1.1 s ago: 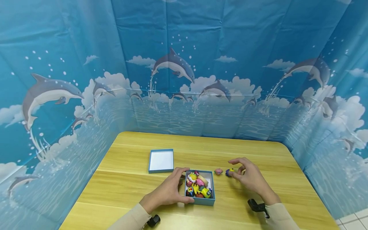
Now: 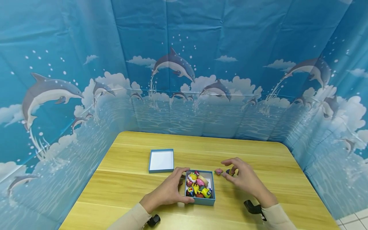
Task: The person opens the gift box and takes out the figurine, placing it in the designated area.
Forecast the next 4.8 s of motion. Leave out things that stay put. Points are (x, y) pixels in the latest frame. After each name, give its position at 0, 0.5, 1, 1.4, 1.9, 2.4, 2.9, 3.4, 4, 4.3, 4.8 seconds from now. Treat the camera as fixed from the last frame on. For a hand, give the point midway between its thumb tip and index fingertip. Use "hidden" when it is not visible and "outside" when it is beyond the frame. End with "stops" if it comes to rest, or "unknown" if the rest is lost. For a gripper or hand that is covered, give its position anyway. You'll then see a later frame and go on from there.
right hand: (228, 169) (222, 173) (217, 176) (213, 178) (209, 180) (205, 180) (204, 180) (205, 181) (206, 180) (207, 179) (208, 176)

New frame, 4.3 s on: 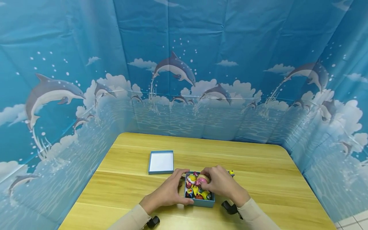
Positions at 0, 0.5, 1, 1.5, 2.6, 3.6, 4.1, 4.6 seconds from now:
pink bear figurine: (202, 180) (203, 178) (204, 177) (205, 175) (208, 174) (217, 173) (222, 172) (226, 172)
right hand: (207, 181) (207, 178) (208, 173) (209, 171) (212, 167) (216, 173) (223, 172) (228, 172)

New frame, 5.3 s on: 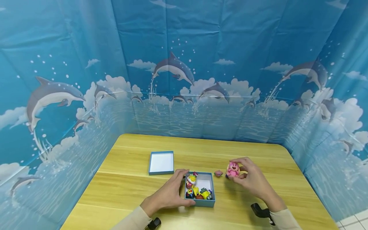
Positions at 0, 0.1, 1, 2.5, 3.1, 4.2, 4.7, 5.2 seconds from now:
pink bear figurine: (233, 170) (234, 170) (243, 169) (242, 173) stops
right hand: (236, 169) (237, 169) (246, 168) (245, 171) (245, 172) (245, 169) (237, 169) (229, 172)

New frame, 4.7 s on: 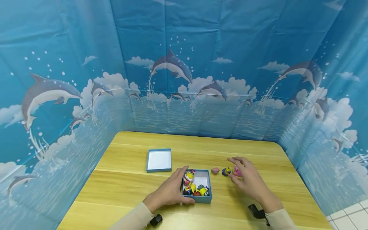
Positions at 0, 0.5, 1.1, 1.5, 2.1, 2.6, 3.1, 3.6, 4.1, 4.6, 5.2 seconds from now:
yellow and green minion figurine: (202, 190) (202, 190) (202, 190) (202, 190) (202, 190) (202, 190) (201, 187) (201, 187) (201, 185) (201, 182) (201, 178)
right hand: (234, 167) (226, 169) (215, 178) (209, 180) (204, 185) (203, 189) (203, 190) (202, 189) (203, 187) (202, 182) (202, 178)

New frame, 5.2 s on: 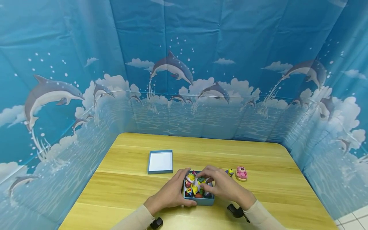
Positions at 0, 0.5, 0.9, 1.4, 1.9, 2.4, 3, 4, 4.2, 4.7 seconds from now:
yellow and green minion figurine: (203, 181) (204, 179) (204, 178) (204, 179) (209, 178) (212, 176) (218, 174) (228, 170) (230, 170) (236, 171)
right hand: (204, 181) (204, 180) (205, 179) (206, 179) (213, 179) (215, 178) (220, 175) (231, 170) (234, 169) (240, 170)

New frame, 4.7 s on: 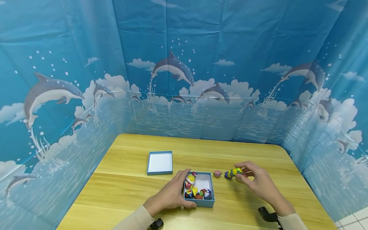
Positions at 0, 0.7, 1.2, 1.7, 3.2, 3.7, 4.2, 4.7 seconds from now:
yellow and green minion figurine: (236, 172) (244, 171) (248, 172) (250, 172) (257, 176) stops
right hand: (240, 171) (248, 171) (252, 171) (254, 172) (260, 175) stops

